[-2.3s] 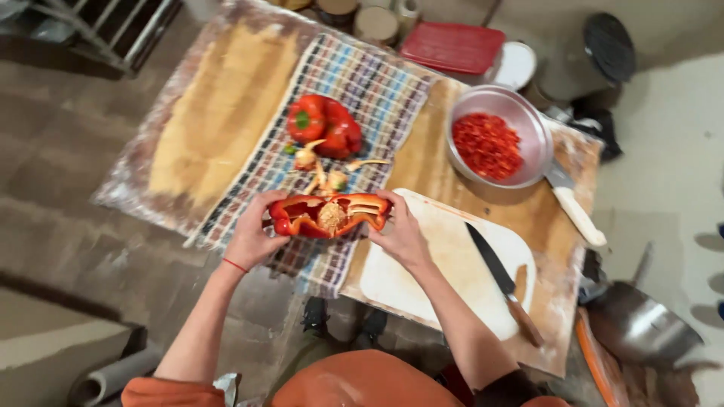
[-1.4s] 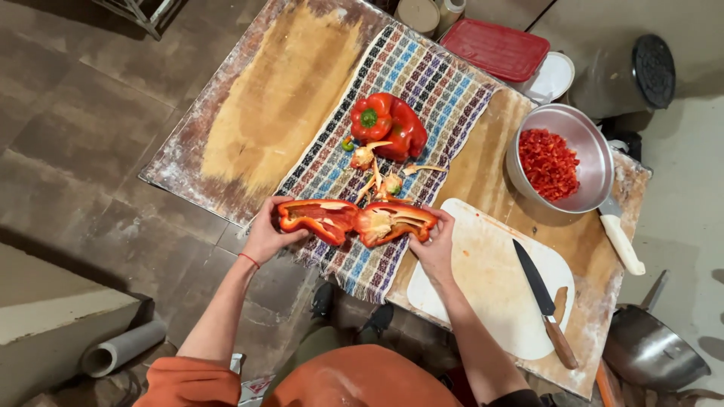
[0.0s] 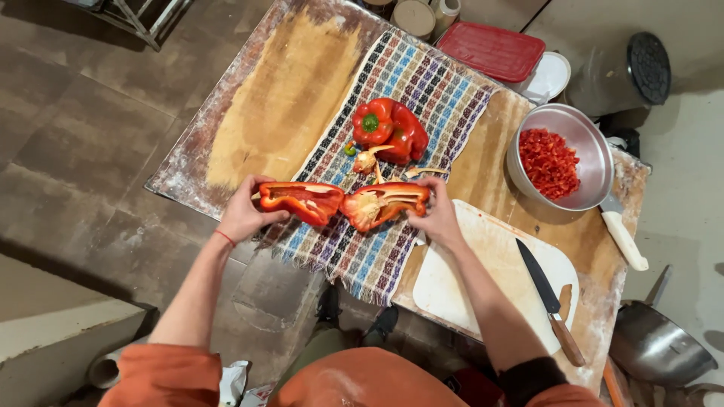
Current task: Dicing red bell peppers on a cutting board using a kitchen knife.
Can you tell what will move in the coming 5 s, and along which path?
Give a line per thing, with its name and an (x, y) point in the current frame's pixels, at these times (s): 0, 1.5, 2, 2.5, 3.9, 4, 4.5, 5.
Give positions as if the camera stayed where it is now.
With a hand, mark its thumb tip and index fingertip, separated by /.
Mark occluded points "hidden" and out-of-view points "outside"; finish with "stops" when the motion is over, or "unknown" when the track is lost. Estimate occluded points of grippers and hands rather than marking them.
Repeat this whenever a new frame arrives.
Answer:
red bell pepper half: (301, 201) (326, 219) (321, 219) (323, 223) (334, 201) (334, 195) (340, 186) (337, 171)
red bell pepper half with seed core: (382, 205) (399, 213) stops
black-bladed knife with wooden handle: (551, 303) (551, 303) (549, 298) (446, 277) (421, 235) (423, 224) (423, 217) (419, 225)
left hand: (289, 217)/(277, 185) (312, 231)/(300, 199) (308, 231)/(294, 208) (308, 232)/(292, 221) (322, 178)/(340, 173) (323, 172)/(341, 166) (340, 165)/(350, 156) (334, 158)/(340, 142)
right hand: (406, 216)/(415, 185) (420, 219)/(427, 189) (549, 317)/(567, 310) (447, 296)/(452, 286) (432, 237)/(442, 235) (432, 227)/(440, 220) (429, 214)/(442, 214) (425, 224)/(438, 224)

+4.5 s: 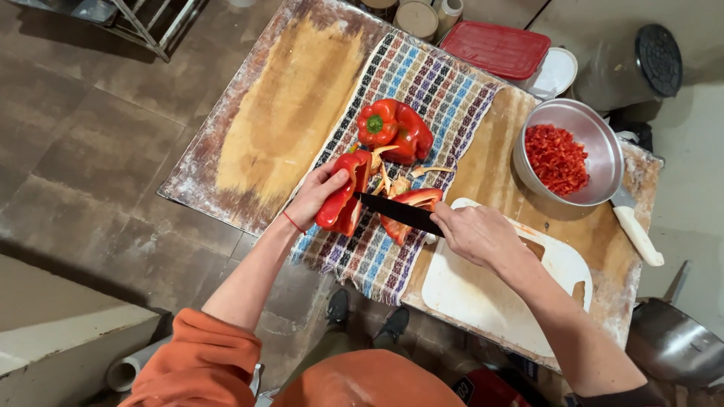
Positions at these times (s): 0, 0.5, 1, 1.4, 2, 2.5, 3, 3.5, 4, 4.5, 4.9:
red bell pepper half: (345, 192) (342, 178) (340, 179) (341, 197) (321, 192) (336, 200) (358, 207) (358, 204) (348, 194) (356, 195) (348, 191)
black-bladed knife with wooden handle: (429, 222) (426, 230) (432, 205) (384, 189) (405, 180) (401, 254) (423, 250) (423, 242) (414, 244) (421, 235) (418, 231)
left hand: (345, 172)/(355, 162) (338, 165)/(345, 148) (320, 166)/(331, 156) (317, 180)/(329, 166) (274, 170)/(297, 163) (296, 180)/(318, 174) (318, 176)/(342, 172) (318, 172)/(340, 172) (308, 164)/(323, 160) (325, 155)/(334, 164) (316, 157)/(324, 163)
right hand: (435, 219)/(448, 218) (432, 229)/(445, 228) (398, 226)/(422, 203) (372, 203)/(389, 184) (383, 188)/(406, 178) (400, 264)/(409, 265) (419, 251)/(422, 251) (419, 243)/(427, 247) (410, 251)/(421, 252) (419, 245)/(434, 240) (416, 242)/(432, 237)

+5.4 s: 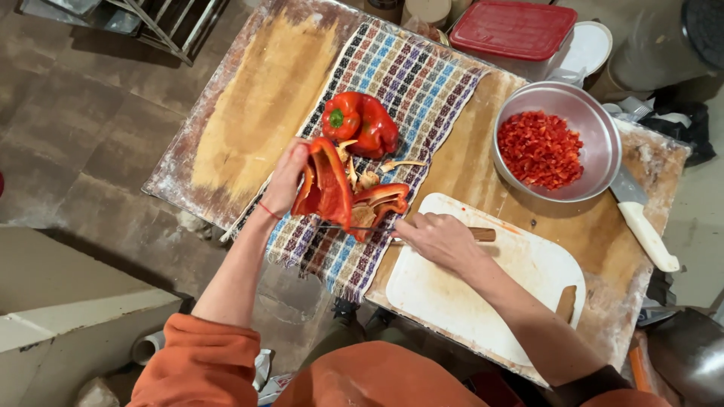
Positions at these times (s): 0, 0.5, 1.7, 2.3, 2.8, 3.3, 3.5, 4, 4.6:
red bell pepper half: (325, 184) (304, 178) (338, 177) (333, 194) (321, 199) stops
black-bladed knife with wooden handle: (385, 231) (419, 249) (397, 263) (381, 190) (358, 193) (350, 193) (355, 192) (357, 192) (350, 204)
left hand: (302, 146)/(313, 154) (267, 166)/(273, 160) (336, 171)/(340, 157) (321, 185)/(340, 172) (305, 204)/(356, 180) (312, 192)/(352, 182) (312, 192)/(354, 183) (311, 193)/(350, 184) (310, 195)/(348, 184)
right hand: (401, 238)/(412, 227) (408, 257)/(420, 251) (412, 285)/(418, 288) (383, 199)/(387, 192) (374, 201)/(373, 190) (372, 207)/(336, 191) (371, 205)/(339, 190) (380, 205)/(342, 190) (375, 214)/(340, 202)

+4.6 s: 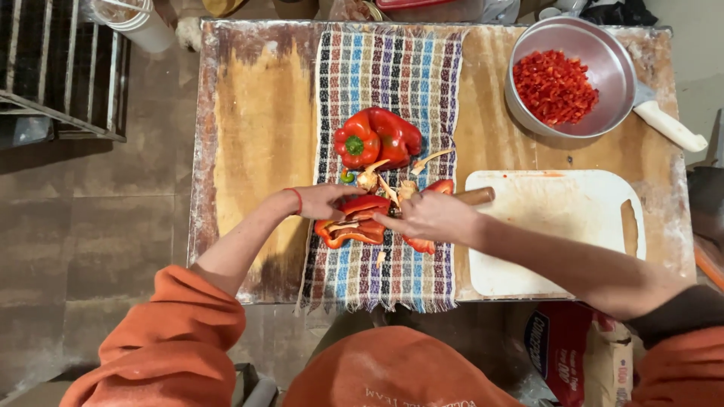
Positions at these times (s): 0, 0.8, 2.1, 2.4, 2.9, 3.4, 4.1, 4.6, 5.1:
red bell pepper half: (354, 223) (376, 186) (385, 182) (502, 225) (526, 234) (555, 241) (542, 246) (542, 246) (529, 245)
black-bladed knife with wooden handle: (396, 214) (540, 199) (551, 206) (553, 213) (610, 223) (630, 236) (584, 220) (464, 180) (629, 200)
left hand: (339, 220)/(368, 192) (365, 207)/(357, 156) (385, 194)/(361, 162) (501, 237)/(478, 206) (523, 247)/(502, 241) (541, 260)/(534, 244) (485, 238)/(475, 241) (429, 244)/(424, 224) (518, 233)/(524, 223)
right hand: (415, 211)/(376, 215) (535, 215)/(538, 191) (467, 224)/(468, 210) (560, 242)/(572, 216) (617, 237)/(615, 219) (636, 254)/(640, 242) (578, 237)/(580, 223) (465, 197)/(466, 195) (620, 221)/(620, 196)

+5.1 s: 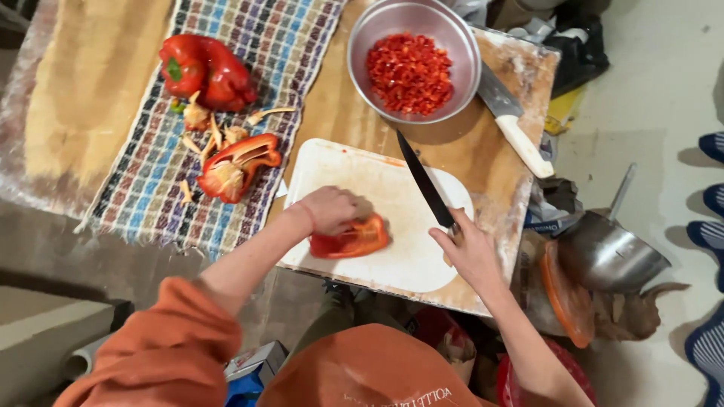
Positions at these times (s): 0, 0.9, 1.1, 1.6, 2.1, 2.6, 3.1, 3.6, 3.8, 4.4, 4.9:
red bell pepper half: (352, 236) (376, 224) (381, 225) (370, 214) (368, 212) (364, 215) stops
black-bladed knife with wooden handle: (442, 214) (423, 221) (404, 219) (402, 220) (394, 210) (385, 212) (408, 231) (395, 217) (385, 212) (410, 238) (393, 218)
left hand: (349, 224)/(361, 216) (355, 238)/(373, 227) (354, 235)/(372, 224) (380, 238)/(360, 209) (380, 241)/(354, 204) (380, 243)/(357, 206) (379, 243)/(356, 206) (376, 246)/(355, 207) stops
right hand: (432, 233)/(448, 211) (431, 240)/(431, 210) (430, 249)/(415, 219) (431, 255)/(411, 222) (431, 240)/(394, 204) (412, 239)/(382, 202) (473, 287)/(432, 239) (432, 251)/(393, 210) (409, 242)/(381, 204) (463, 290)/(424, 243) (427, 254)/(390, 209)

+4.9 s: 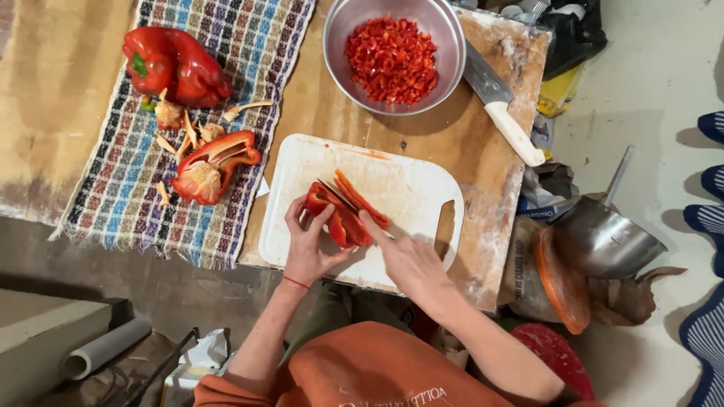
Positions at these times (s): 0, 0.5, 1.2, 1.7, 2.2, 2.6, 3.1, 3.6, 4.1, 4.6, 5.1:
black-bladed knife with wooden handle: (368, 219) (366, 224) (365, 227) (372, 240) (380, 242) (363, 225) (387, 249) (382, 245) (400, 235) (380, 223) (372, 218)
red bell pepper strips: (361, 199) (361, 199) (361, 199) (361, 199) (361, 199) (361, 199) (361, 199) (361, 199) (381, 189) stops
left hand: (349, 248)/(331, 206) (347, 249)/(330, 206) (348, 255)/(330, 213) (347, 255)/(328, 214) (352, 258)/(326, 219) (352, 259)/(327, 220) (353, 259)/(326, 221) (355, 268)/(324, 225) (362, 259)/(329, 216) (365, 250)/(324, 197) (364, 240)/(322, 195)
right hand: (405, 255)/(365, 209) (397, 260)/(363, 215) (399, 262)/(365, 216) (409, 278)/(374, 230) (420, 284)/(383, 235) (387, 255)/(358, 215) (429, 296)/(397, 251) (418, 290)/(398, 252) (426, 276)/(410, 235) (400, 249)/(378, 211) (401, 249)/(366, 206)

